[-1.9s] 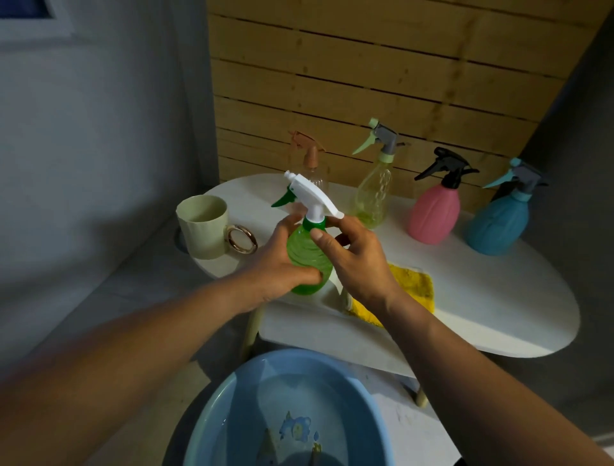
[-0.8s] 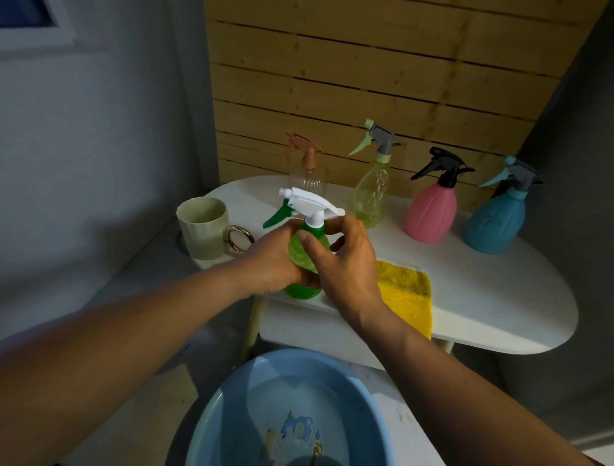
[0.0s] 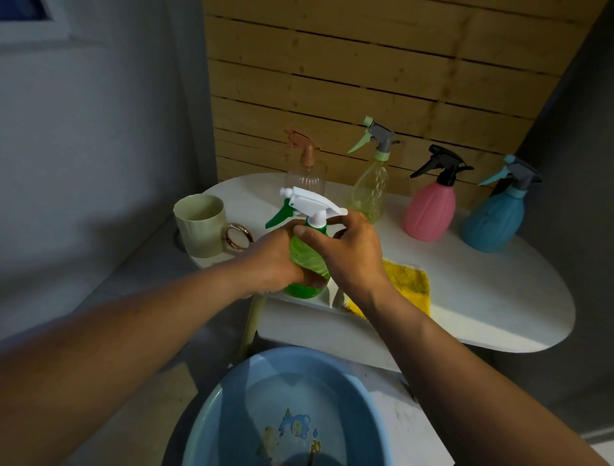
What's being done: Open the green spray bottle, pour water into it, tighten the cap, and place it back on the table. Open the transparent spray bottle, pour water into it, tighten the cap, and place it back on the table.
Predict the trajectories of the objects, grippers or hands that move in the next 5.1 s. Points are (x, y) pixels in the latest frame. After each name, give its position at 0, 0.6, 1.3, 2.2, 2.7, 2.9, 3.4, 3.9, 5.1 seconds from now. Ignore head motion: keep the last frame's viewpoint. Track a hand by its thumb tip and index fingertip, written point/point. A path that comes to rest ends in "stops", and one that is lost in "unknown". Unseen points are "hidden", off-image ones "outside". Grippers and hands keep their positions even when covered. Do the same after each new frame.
green spray bottle with white head: (309, 251) (307, 252) (310, 251) (251, 132) (245, 169) stops
transparent ribbed bottle: (306, 183) (306, 183) (306, 183) (306, 183) (306, 183) (306, 183) (306, 183) (301, 180) (277, 343)
orange spray head: (303, 144) (303, 144) (303, 144) (303, 144) (303, 144) (303, 144) (303, 144) (299, 134) (340, 284)
left hand: (328, 284)/(327, 237) (326, 284)/(328, 240) (340, 287)/(316, 229) (259, 159)/(256, 130) (252, 189)/(251, 164) (251, 190)/(251, 166) (252, 189)/(254, 167) (254, 191)/(248, 176) (268, 327)/(280, 304)
right hand: (297, 224)/(319, 218) (295, 221)/(321, 217) (302, 217)/(324, 203) (248, 85)/(257, 77) (244, 131)/(247, 124) (240, 133)/(245, 127) (282, 102)/(290, 112) (307, 154)/(310, 144) (318, 325)/(317, 313)

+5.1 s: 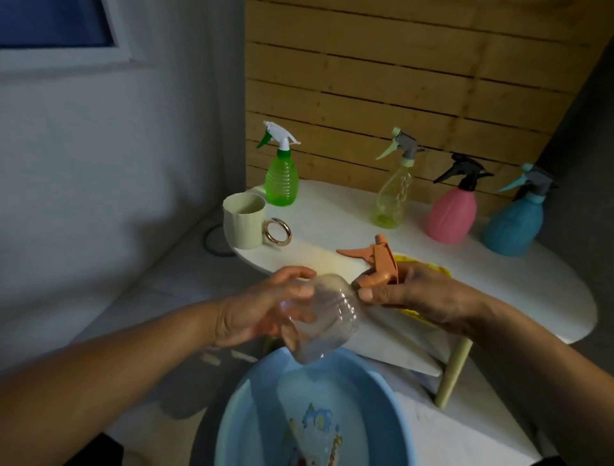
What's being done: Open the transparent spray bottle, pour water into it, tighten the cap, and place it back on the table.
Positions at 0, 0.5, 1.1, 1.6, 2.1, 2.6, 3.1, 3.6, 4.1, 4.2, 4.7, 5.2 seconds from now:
transparent ribbed bottle: (320, 317) (317, 297) (293, 311) (292, 323) (295, 325) (294, 318) (290, 333) (273, 357) (263, 377) (262, 380) (272, 373) (267, 382)
orange spray head: (380, 262) (401, 269) (424, 262) (422, 271) (417, 265) (414, 269) (411, 274) stops
cream mug with gold ring handle: (245, 220) (245, 220) (245, 220) (245, 220) (245, 220) (245, 220) (247, 222) (286, 279) (293, 312) (295, 319) (330, 384) (340, 400)
left hand: (314, 301)/(319, 287) (291, 265)/(314, 319) (275, 322)/(286, 318) (275, 351)/(286, 317) (286, 362)/(299, 303) (290, 356)/(293, 293) (278, 372)/(297, 314) (267, 400)/(277, 330) (252, 419)/(270, 342) (248, 419)/(268, 346) (257, 411)/(277, 343) (253, 420)/(274, 349)
right hand: (359, 299)/(354, 293) (383, 302)/(371, 276) (412, 254)/(412, 259) (412, 261)/(416, 265) (412, 268)/(432, 285) (330, 214)/(331, 220) (272, 223)/(276, 235) (317, 258)/(325, 279) (321, 301)/(329, 320) (324, 308)/(332, 327) (347, 376)/(351, 389) (345, 405)/(347, 405)

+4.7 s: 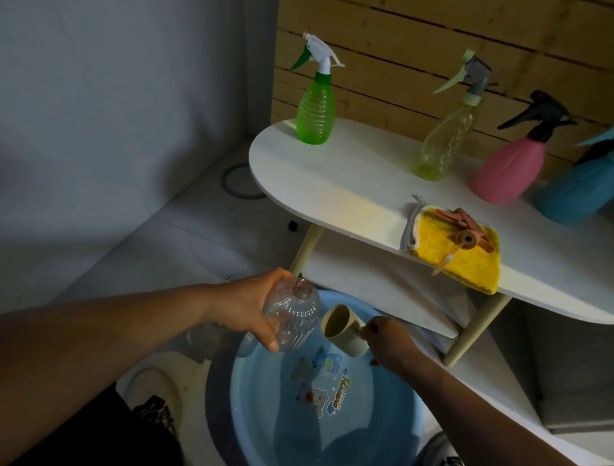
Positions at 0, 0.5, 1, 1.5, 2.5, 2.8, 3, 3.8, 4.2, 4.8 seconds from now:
transparent ribbed bottle: (291, 313) (286, 320) (285, 318) (285, 317) (301, 315) (301, 316) (302, 315) (302, 316) (305, 317) (308, 320)
cream mug with gold ring handle: (345, 331) (351, 346) (345, 350) (361, 326) (351, 286) (348, 285) (346, 284) (346, 282) (350, 283) (353, 279)
left hand: (276, 347)/(299, 285) (271, 355)/(295, 292) (266, 350)/(297, 291) (265, 351)/(298, 293) (282, 345)/(306, 288) (284, 347)/(308, 287) (285, 348)/(308, 286) (283, 345)/(308, 284) (287, 350)/(314, 285) (291, 353)/(318, 287)
right hand: (364, 326)/(366, 338) (356, 352)/(358, 352) (352, 338)/(361, 353) (375, 312)/(390, 323) (375, 276)/(389, 282) (371, 274)/(384, 281) (369, 273)/(383, 279) (365, 274)/(378, 276) (368, 277)/(378, 276) (373, 277)/(384, 274)

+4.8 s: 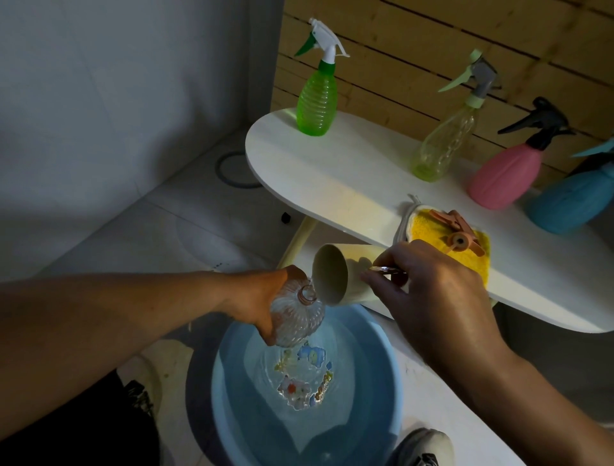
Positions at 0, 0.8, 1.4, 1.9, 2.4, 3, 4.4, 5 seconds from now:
transparent ribbed bottle: (296, 312) (296, 313) (298, 314) (300, 313) (278, 316) (280, 318) (278, 314) (284, 313)
cream mug with gold ring handle: (346, 274) (349, 268) (345, 263) (335, 258) (328, 276) (343, 347) (323, 279) (328, 273)
left hand: (277, 344)/(309, 280) (278, 345)/(309, 286) (280, 346)/(308, 289) (282, 339)/(306, 290) (258, 343)/(293, 287) (262, 346)/(293, 289) (258, 341)/(288, 283) (264, 343)/(294, 282)
right hand: (366, 273)/(378, 271) (366, 277)/(373, 272) (362, 284)/(372, 282) (365, 301)/(358, 290) (345, 294)/(360, 292) (349, 349)/(349, 345) (351, 274)/(363, 286) (351, 270)/(361, 273)

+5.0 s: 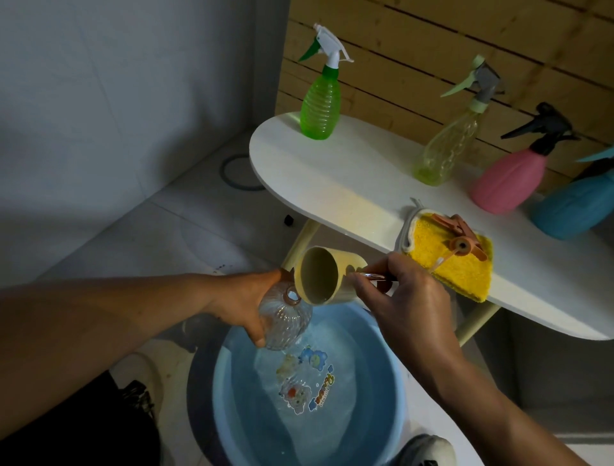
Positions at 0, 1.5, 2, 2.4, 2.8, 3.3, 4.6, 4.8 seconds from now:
cream mug with gold ring handle: (329, 276) (332, 269) (334, 265) (335, 262) (335, 260) (330, 259) (340, 353) (338, 355)
left hand: (265, 345)/(295, 285) (272, 347)/(300, 286) (275, 345)/(303, 287) (277, 347)/(306, 287) (279, 348)/(306, 287) (279, 339)/(302, 285) (274, 346)/(302, 285) (272, 346)/(299, 289)
right hand: (352, 274)/(362, 276) (348, 272)/(359, 272) (350, 273)/(361, 272) (352, 272)/(362, 271) (354, 274)/(363, 275) (350, 279)/(358, 282) (348, 362)/(346, 360) (346, 369)/(344, 366)

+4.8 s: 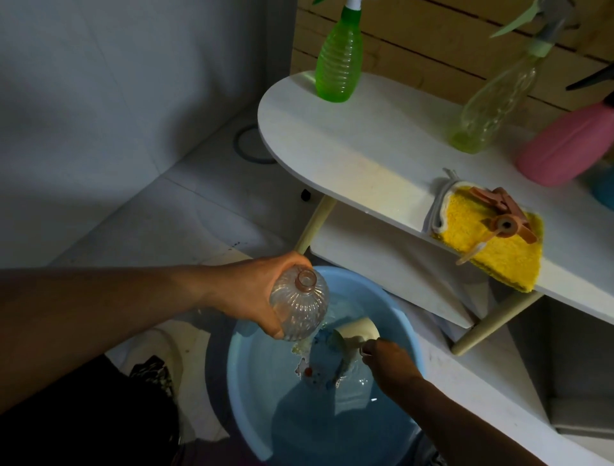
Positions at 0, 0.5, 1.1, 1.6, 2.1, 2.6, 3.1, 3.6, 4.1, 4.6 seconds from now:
transparent ribbed bottle: (298, 303) (290, 302) (289, 291) (300, 294) (301, 296) stops
cream mug with gold ring handle: (356, 338) (356, 337) (352, 274) (346, 264) (346, 262) (347, 260) (349, 258) (351, 256) stops
left hand: (283, 333)/(313, 273) (275, 335)/(311, 272) (275, 327)/(302, 263) (287, 328)/(315, 260) (287, 327)/(315, 260) (289, 327)/(317, 257) (289, 330)/(319, 256) (290, 330)/(320, 257) stops
right hand: (364, 353)/(362, 349) (368, 322)/(379, 331) (385, 260)/(395, 274) (372, 255)/(383, 257) (369, 254)/(380, 253) (371, 253)/(378, 249) (369, 250)/(377, 248) (371, 252)/(376, 249) (368, 255)/(373, 254) (367, 258)/(373, 256)

